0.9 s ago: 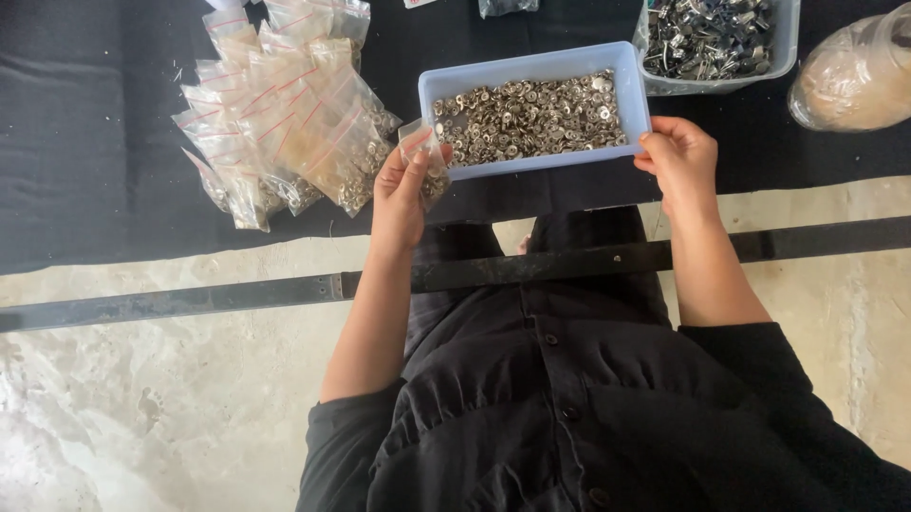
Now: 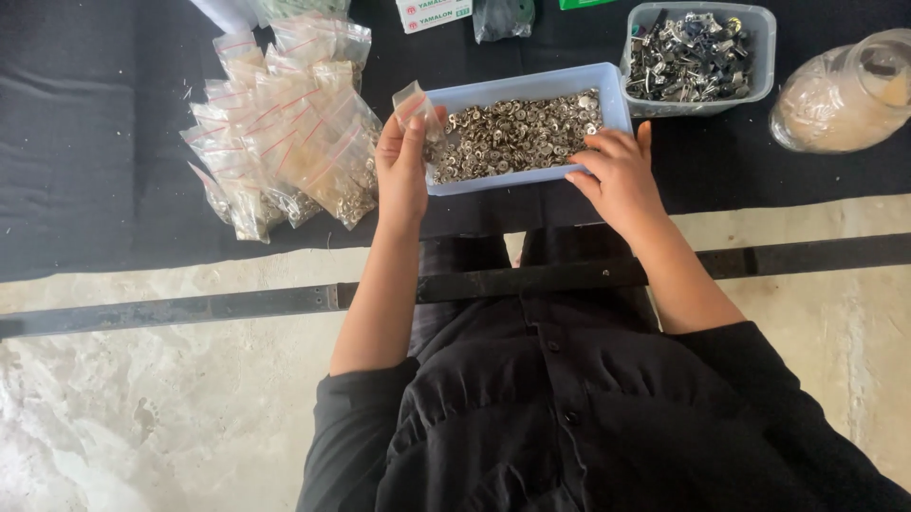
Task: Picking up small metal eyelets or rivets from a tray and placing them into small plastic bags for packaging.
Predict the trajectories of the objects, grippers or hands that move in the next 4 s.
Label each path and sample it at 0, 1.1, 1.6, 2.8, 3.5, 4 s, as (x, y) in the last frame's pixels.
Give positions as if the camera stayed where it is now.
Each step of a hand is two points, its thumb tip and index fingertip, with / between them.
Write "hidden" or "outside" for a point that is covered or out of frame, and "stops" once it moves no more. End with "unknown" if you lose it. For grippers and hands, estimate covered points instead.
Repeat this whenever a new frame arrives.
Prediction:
small clear zip bag of eyelets: (420, 122) (460, 92) (491, 120) (493, 107) (374, 43) (357, 66)
left hand: (418, 119)/(425, 99) (464, 89)/(470, 63) (510, 127)/(508, 87) (510, 131)/(516, 121) (360, 26)/(376, 31) (325, 49)/(330, 29)
right hand: (569, 174)/(572, 161) (581, 118)/(574, 108) (502, 130)/(495, 124) (501, 72)/(501, 77) (580, 127)/(574, 107) (618, 172)/(611, 153)

